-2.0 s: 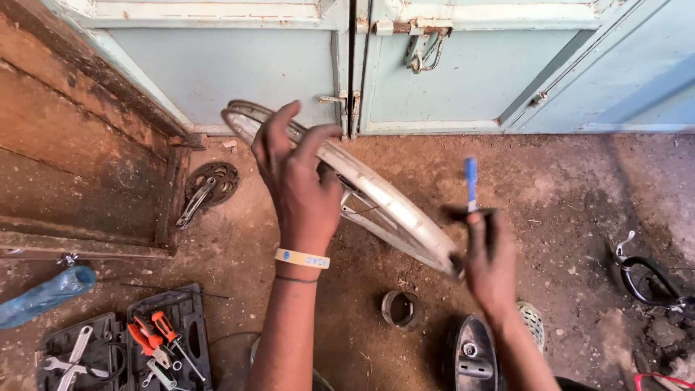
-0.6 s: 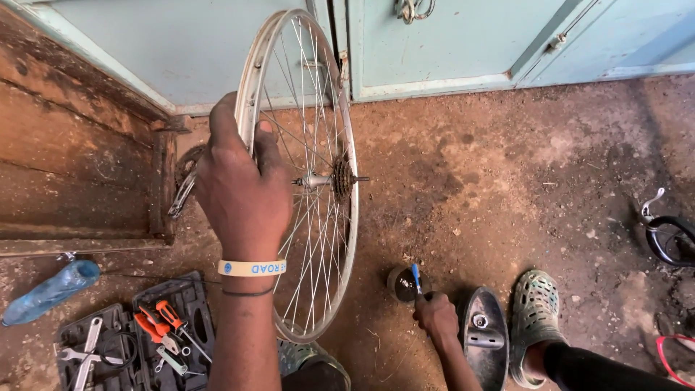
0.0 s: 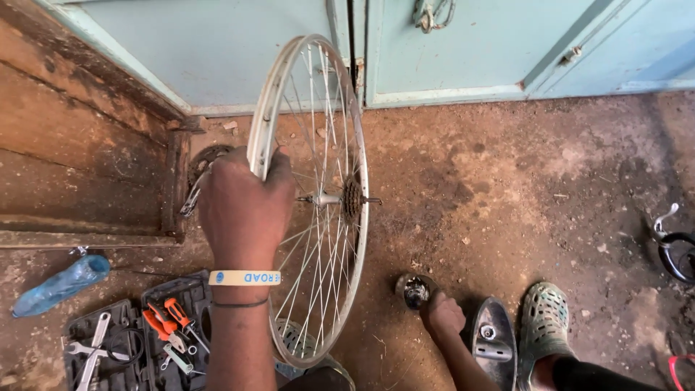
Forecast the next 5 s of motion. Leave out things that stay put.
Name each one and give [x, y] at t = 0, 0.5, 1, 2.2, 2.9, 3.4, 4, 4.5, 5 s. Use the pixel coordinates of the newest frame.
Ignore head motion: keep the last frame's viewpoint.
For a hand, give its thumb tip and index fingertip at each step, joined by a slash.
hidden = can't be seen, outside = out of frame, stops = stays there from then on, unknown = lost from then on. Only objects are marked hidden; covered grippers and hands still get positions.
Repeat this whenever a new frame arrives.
silver spoked bicycle wheel: [321, 199] [310, 203] [307, 215] [333, 212] [333, 216] [334, 213] [319, 202] [321, 198] [315, 200]
blue and white toothbrush: [421, 295] [421, 294] [428, 261] [397, 242] [389, 235] [411, 260] [368, 237] [386, 246] [429, 295]
left hand: [286, 152]/[273, 183] [277, 157]/[270, 175] [313, 165]/[302, 192] [349, 179]/[347, 197] [351, 190]/[343, 204] [348, 182]/[325, 145] [287, 144]/[256, 146] [269, 140]/[238, 142] [252, 139]/[232, 155]
right hand: [425, 298]/[436, 307] [427, 301]/[435, 306] [434, 277]/[426, 287] [406, 264]/[403, 266] [394, 252]/[391, 256] [417, 279]/[426, 274] [379, 232]/[383, 247] [398, 252]/[389, 258] [445, 314]/[440, 307]

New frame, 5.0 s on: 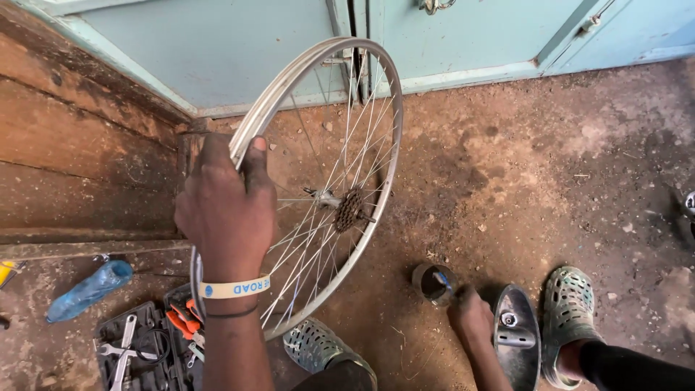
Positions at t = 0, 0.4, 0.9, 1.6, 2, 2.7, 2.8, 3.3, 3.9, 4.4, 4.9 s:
silver spoked bicycle wheel: [324, 198] [321, 208] [317, 218] [314, 214] [322, 216] [318, 215] [322, 217] [310, 216] [334, 215] stops
blue and white toothbrush: [446, 286] [437, 283] [417, 255] hidden hidden [399, 241] [401, 237] [413, 213] [415, 216] [418, 219] [406, 221]
left hand: [255, 139]/[237, 157] [296, 166]/[294, 155] [315, 151]/[304, 165] [320, 170]/[313, 151] [327, 167]/[316, 149] [326, 165]/[315, 156] [325, 170]/[316, 153] [310, 169]/[306, 153] [344, 166]/[333, 148] [340, 163]/[326, 148] [339, 159]/[325, 152]
right hand: [464, 304]/[458, 297] [445, 285]/[450, 292] [426, 272]/[420, 263] [398, 227]/[393, 219] [400, 232]/[393, 224] [400, 248]/[401, 244] [395, 240]/[390, 230] [419, 239]/[420, 221] [424, 231]/[427, 233] [417, 247]/[412, 226] [414, 259]/[411, 233]

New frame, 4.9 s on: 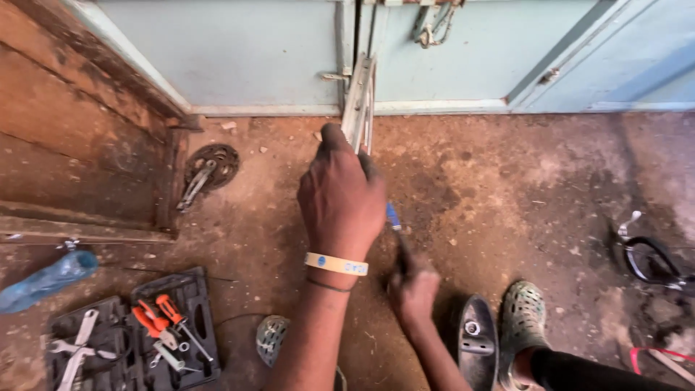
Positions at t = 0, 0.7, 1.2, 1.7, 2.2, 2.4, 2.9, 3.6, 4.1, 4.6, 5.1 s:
silver spoked bicycle wheel: [350, 204] [329, 208] [314, 205] [314, 200] [235, 215] [125, 240] [47, 314] [120, 290] [124, 327] [370, 297] [488, 236]
blue and white toothbrush: [396, 226] [432, 292] [417, 295] [410, 294] [399, 272] [371, 253] [247, 208] [225, 193] hidden hidden hidden
small round dark container: [402, 289] [402, 289] [402, 289] [402, 289] [393, 265] [369, 241] [247, 201] [226, 188] [232, 192] [237, 196] [237, 196]
left hand: [360, 157]/[348, 149] [337, 153]/[321, 145] [316, 153]/[300, 148] [311, 157]/[296, 141] [223, 180]/[187, 155] [121, 224]/[101, 205] outside [53, 329]/[43, 311] [116, 338]/[97, 299] [371, 258]/[368, 234] [491, 219]/[513, 188]
right hand: [401, 261]/[400, 237] [439, 304]/[433, 304] [425, 306]/[431, 311] [419, 293]/[419, 309] [414, 277]/[406, 281] [387, 250]/[380, 250] [278, 207]/[270, 216] [244, 185]/[248, 198] [431, 274]/[428, 274] [563, 258]/[555, 237] [630, 216]/[643, 192]

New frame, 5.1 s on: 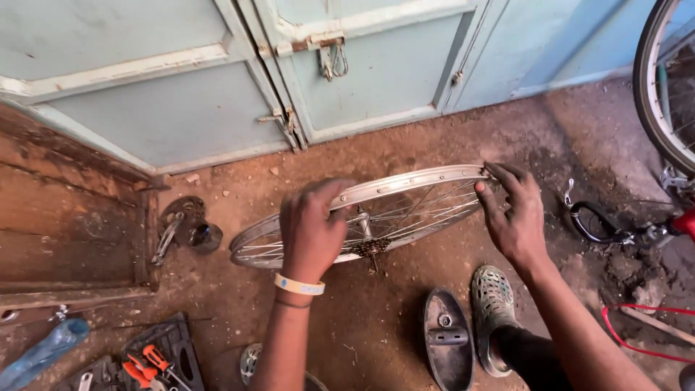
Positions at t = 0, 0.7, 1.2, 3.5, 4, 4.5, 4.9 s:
silver spoked bicycle wheel: [364, 223] [351, 214] [347, 210] hidden hidden [357, 214] [329, 209]
left hand: [349, 208]/[358, 181] [269, 164]/[263, 145] [269, 175]/[259, 156] unknown
right hand: [477, 184]/[487, 163] [466, 186]/[478, 180] [462, 175]/[467, 156] unknown

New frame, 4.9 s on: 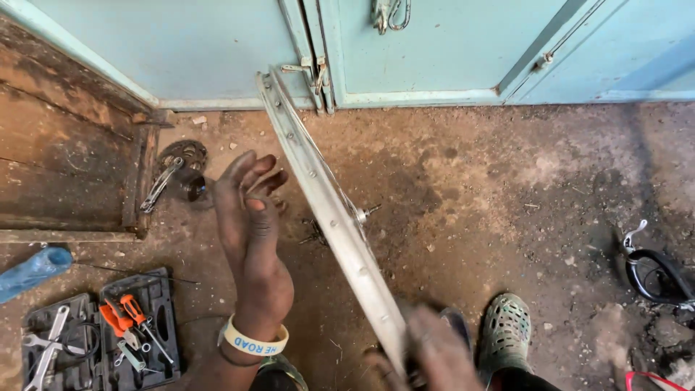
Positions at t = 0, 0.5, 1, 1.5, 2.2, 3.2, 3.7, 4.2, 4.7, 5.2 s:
silver spoked bicycle wheel: [342, 223] [309, 245] [326, 263] [323, 268] [342, 267] [372, 264] [373, 260] [379, 257] [370, 260] [378, 266]
left hand: [260, 201]/[255, 156] [282, 224]/[299, 195] [326, 313]/[353, 274] [326, 314]/[350, 283] [349, 307]/[366, 275] [378, 307]/[387, 279] [369, 296]/[381, 265] [363, 292]/[372, 264] [368, 303]/[378, 269] [386, 320]/[392, 289]
right hand: [367, 358]/[389, 302] [376, 304]/[373, 295] [387, 261]/[384, 265] [382, 274]/[384, 262] [414, 282]/[387, 258] [422, 285]/[394, 264] [416, 290]/[388, 259] [403, 288]/[384, 267] [410, 288]/[391, 260] [406, 284]/[390, 279]

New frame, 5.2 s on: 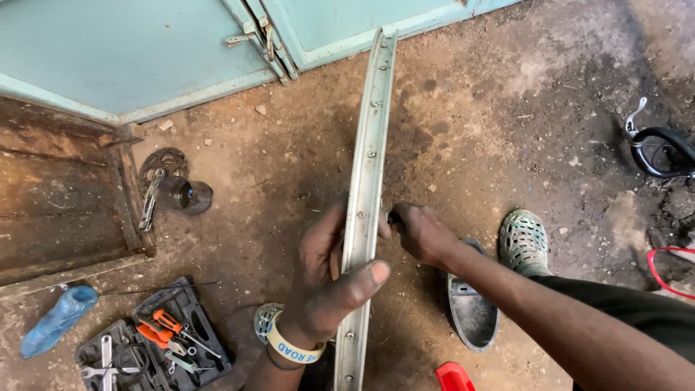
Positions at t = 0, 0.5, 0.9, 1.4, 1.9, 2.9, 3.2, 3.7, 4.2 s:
silver spoked bicycle wheel: [362, 217] [368, 217] [346, 214] [335, 208] [329, 216] [342, 314] [340, 325] [268, 303] [164, 335]
dark oval tray: [471, 296] [471, 296] [471, 296] [471, 296] [471, 296] [471, 296] [471, 296] [471, 296] [459, 255]
left hand: [380, 268]/[384, 236] [386, 279]/[392, 243] [361, 257]/[370, 227] [315, 231]/[325, 204] [320, 229]/[332, 193] [331, 275]/[324, 264] [303, 301]/[282, 262] [150, 305]/[159, 279] [126, 354]/[114, 346]
right hand: [413, 229]/[395, 228] [404, 232]/[408, 228] [392, 225]/[387, 228] [390, 216]/[379, 208] [383, 217]/[383, 209] [492, 381]/[485, 338] [495, 324]/[499, 295] [455, 349]/[472, 352] [463, 306]/[484, 302]

